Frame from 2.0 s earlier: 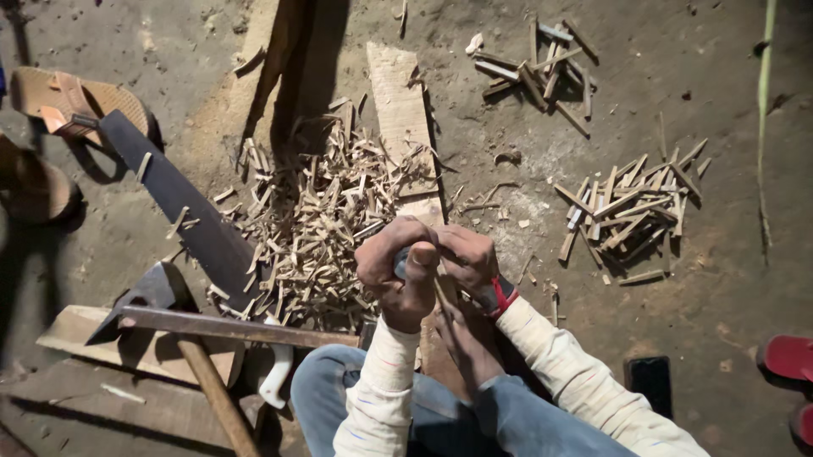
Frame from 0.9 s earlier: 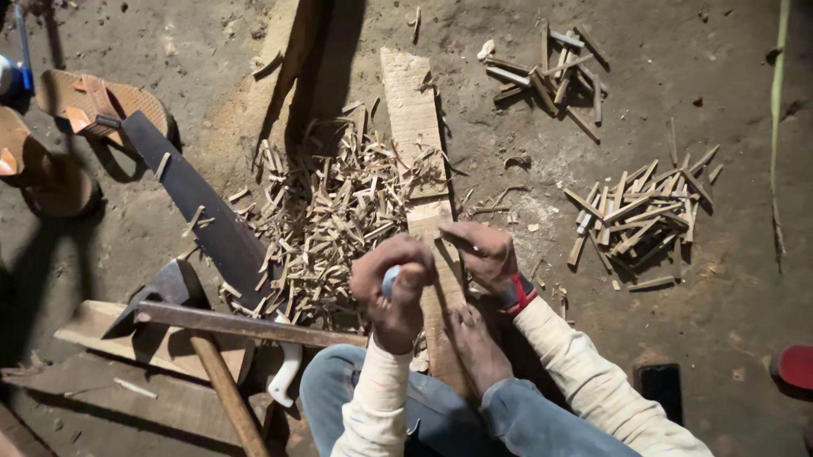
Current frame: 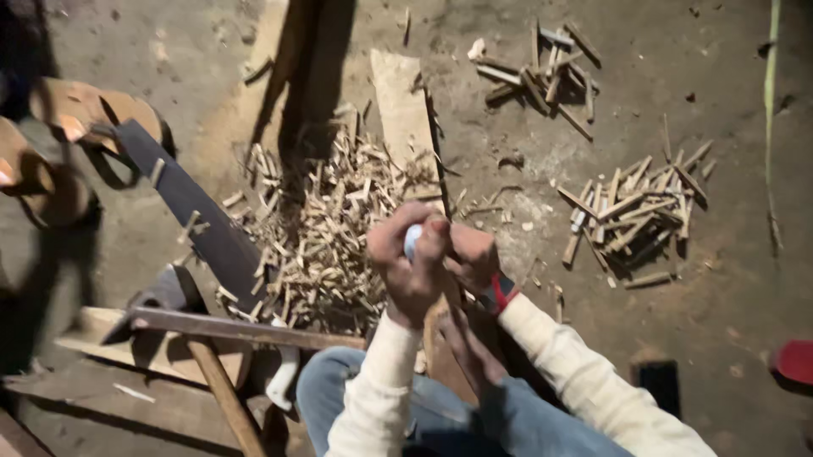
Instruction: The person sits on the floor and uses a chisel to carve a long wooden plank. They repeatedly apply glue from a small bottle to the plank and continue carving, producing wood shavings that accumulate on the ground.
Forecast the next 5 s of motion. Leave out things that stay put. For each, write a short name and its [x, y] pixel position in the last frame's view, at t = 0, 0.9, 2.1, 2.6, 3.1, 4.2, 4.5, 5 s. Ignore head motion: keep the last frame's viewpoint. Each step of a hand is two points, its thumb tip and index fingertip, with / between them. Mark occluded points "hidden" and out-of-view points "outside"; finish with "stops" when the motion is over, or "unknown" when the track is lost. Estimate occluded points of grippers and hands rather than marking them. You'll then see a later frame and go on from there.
chisel with blue and red handle: [414, 241] [392, 246] [407, 233] [402, 312] [392, 349] [396, 334] [418, 320] [418, 302]
small wooden peg: hidden hidden hidden [431, 197] [424, 214] [425, 219] [424, 219] [419, 211]
left hand: [438, 219]/[441, 218] [419, 223]/[425, 224] [425, 209]/[427, 201] [396, 384]/[391, 330] [406, 418]/[381, 366] [416, 386]/[386, 355] [433, 372]/[409, 340] [423, 342]/[414, 320]
right hand: [432, 251]/[436, 242] [429, 245]/[429, 225] [426, 244]/[425, 224] [427, 204]/[434, 175] [416, 232]/[430, 198] [432, 239]/[431, 222] [430, 241]/[439, 220] [424, 241]/[439, 220]

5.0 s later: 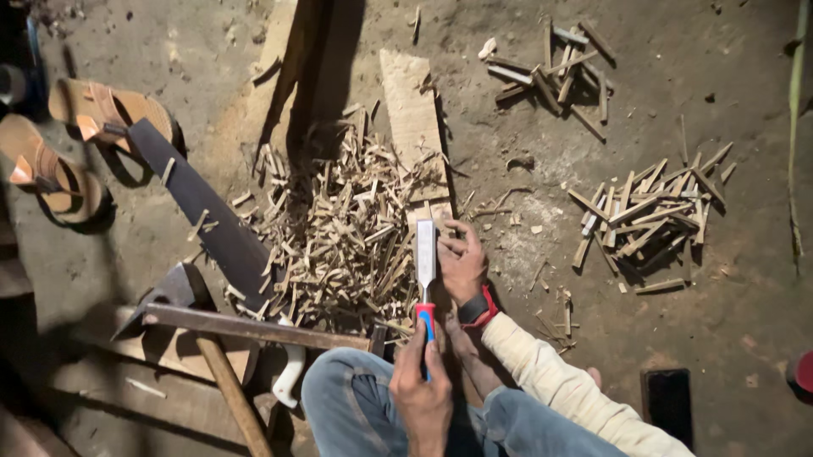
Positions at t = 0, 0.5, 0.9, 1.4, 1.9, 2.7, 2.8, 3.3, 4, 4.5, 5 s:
chisel with blue and red handle: [424, 303] [426, 284] [426, 303] [422, 288] [428, 301] [371, 287] [382, 292] [413, 307] [422, 307] [411, 272] [416, 304]
left hand: [428, 344]/[420, 322] [434, 324]/[423, 300] [433, 344]/[422, 321] [425, 319]/[415, 299] [436, 341]/[423, 318] [382, 322]/[367, 300] [389, 334]/[374, 314] [419, 354]/[406, 327] [431, 350]/[419, 324] [412, 310]/[404, 288] [423, 347]/[408, 322]
right hand: [432, 242]/[447, 221] [430, 248]/[448, 230] [428, 250]/[444, 228] [428, 232]/[443, 212] [429, 241]/[442, 222] [430, 238]/[434, 219] [434, 240]/[433, 222] [435, 241]/[435, 223] [433, 245]/[446, 221] [432, 223]/[433, 208] [434, 241]/[436, 225]

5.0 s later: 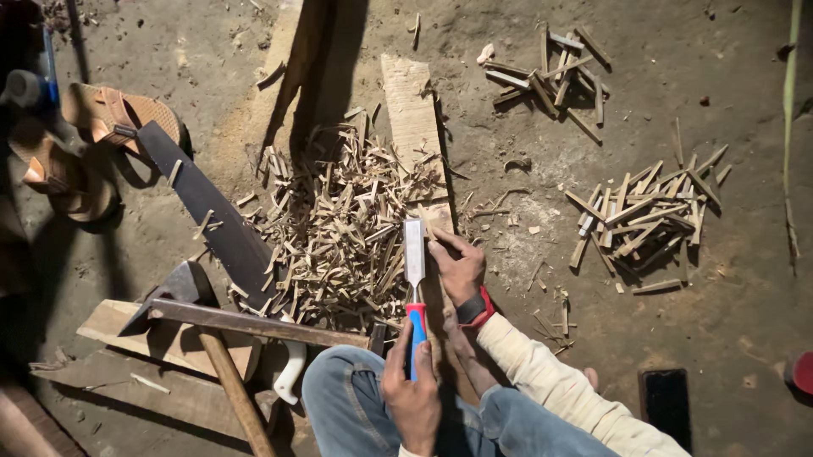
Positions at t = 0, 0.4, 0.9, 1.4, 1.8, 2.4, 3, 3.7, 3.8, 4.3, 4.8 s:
chisel with blue and red handle: [415, 303] [418, 305] [421, 301] [417, 266] [422, 293] [413, 272] [429, 298] [431, 275] [430, 274] [409, 318] [409, 317]
small wooden peg: [426, 227] [419, 218] hidden hidden hidden hidden hidden hidden hidden [497, 221] [634, 210]
left hand: [422, 346]/[407, 321] [427, 347]/[412, 322] [428, 342]/[416, 320] [423, 274]/[406, 254] [428, 328]/[413, 307] [415, 310]/[404, 293] [434, 339]/[421, 317] [436, 308]/[425, 293] [430, 302]/[420, 287] [419, 355]/[401, 335] [420, 350]/[402, 333]
right hand: [434, 242]/[437, 226] [431, 240]/[443, 213] [429, 241]/[446, 213] [424, 235]/[439, 203] [424, 234]/[440, 206] [432, 228]/[437, 204] [441, 236]/[439, 226] [435, 235]/[435, 226] [435, 234]/[434, 225] [499, 252]/[497, 242] [637, 238]/[652, 232]

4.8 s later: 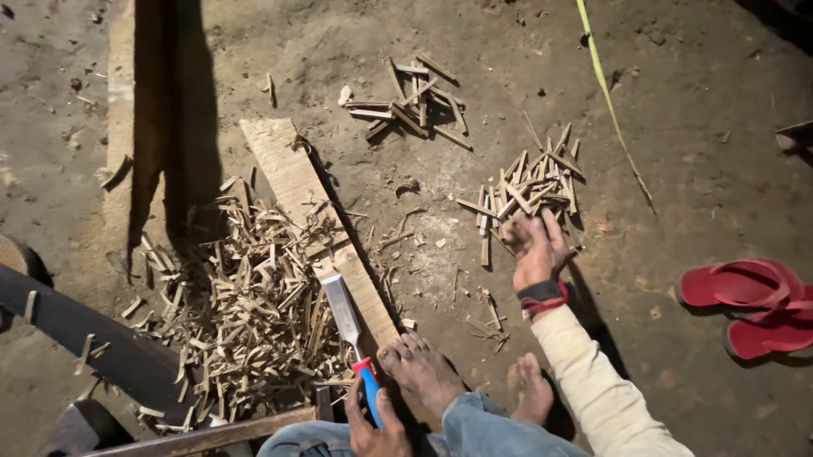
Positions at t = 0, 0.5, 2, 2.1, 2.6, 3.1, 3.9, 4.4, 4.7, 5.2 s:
chisel with blue and red handle: [361, 362] [367, 360] [303, 354] [265, 347] [274, 302] [286, 283] [335, 264] [319, 310] [273, 336] [272, 300]
small wooden peg: [518, 199] hidden [485, 211] stops
small wooden peg: hidden hidden [370, 271] [366, 275] [364, 283] [360, 283] [359, 269] [358, 260] [350, 272] [352, 270]
left hand: [382, 391]/[358, 380] [387, 388]/[363, 378] [337, 346]/[267, 349] [302, 319]/[235, 329] [287, 291]/[277, 281] [296, 268]/[286, 265] [350, 246]/[331, 244] [324, 314]/[317, 286] [266, 351]/[268, 306] [270, 292]/[272, 281]
right hand: [534, 217]/[546, 208] [413, 154]/[414, 136] [376, 274]/[368, 260] [373, 279]/[367, 260] [372, 286]/[360, 270] [375, 289]/[361, 277] [366, 284]/[364, 271] [367, 266]/[364, 253] [358, 276]/[352, 261] [366, 280]/[355, 261]

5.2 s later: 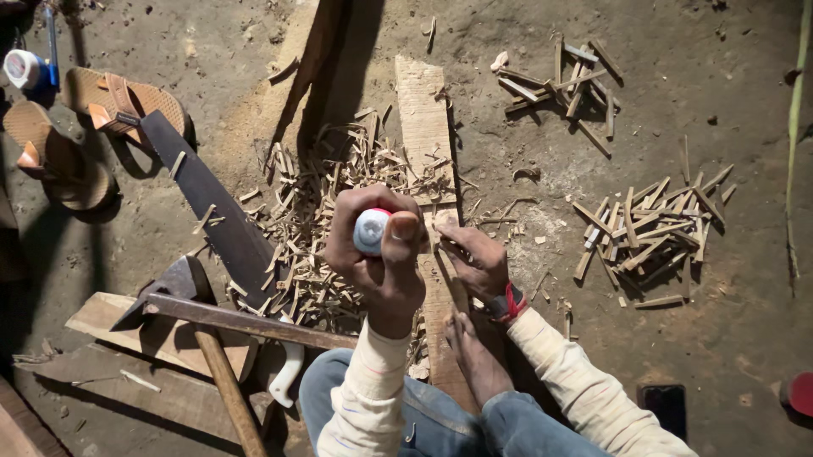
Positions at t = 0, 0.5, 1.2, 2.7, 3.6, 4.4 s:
chisel with blue and red handle: [373, 230] [386, 223] [402, 226] [399, 346] stops
small wooden peg: [437, 234] hidden hidden [463, 247] [472, 244] [447, 238]
left hand: [400, 215]/[397, 208] [414, 206]/[409, 199] [439, 215]/[429, 207] [311, 411]/[311, 401] [342, 423]/[320, 399] [410, 387]/[390, 344]
right hand: [446, 248]/[444, 226] [450, 258]/[440, 236] [450, 262]/[442, 241] [487, 253]/[490, 246] [494, 251]/[496, 245] [455, 245]/[458, 236]

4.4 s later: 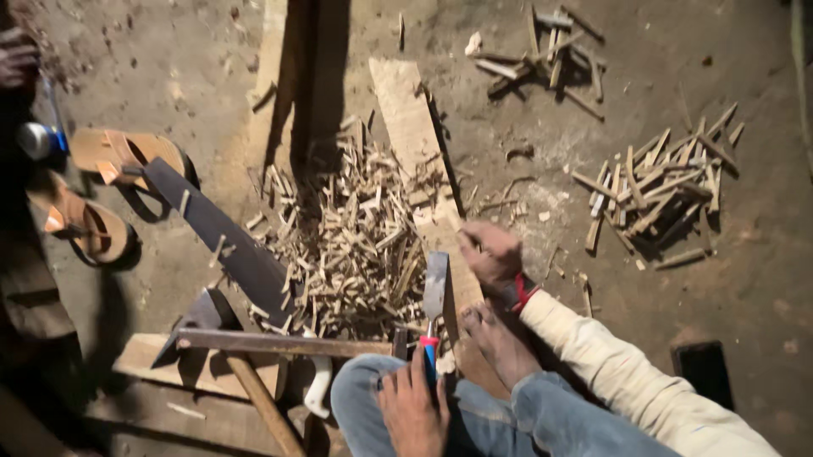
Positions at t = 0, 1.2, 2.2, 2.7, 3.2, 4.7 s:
chisel with blue and red handle: [429, 338] [443, 332] [448, 334] [448, 333] [447, 328] [443, 317]
small wooden peg: [455, 228] [434, 222] stops
left hand: [442, 380]/[416, 341] [449, 373]/[436, 341] [454, 377]/[440, 350] [456, 370]/[441, 343] [453, 369]/[442, 341] [448, 351]/[437, 329]
right hand: [464, 234]/[465, 225] [442, 244]/[453, 211] [442, 242]/[453, 212] [443, 243]/[452, 214] [438, 244]/[460, 200] [440, 245]/[456, 202]

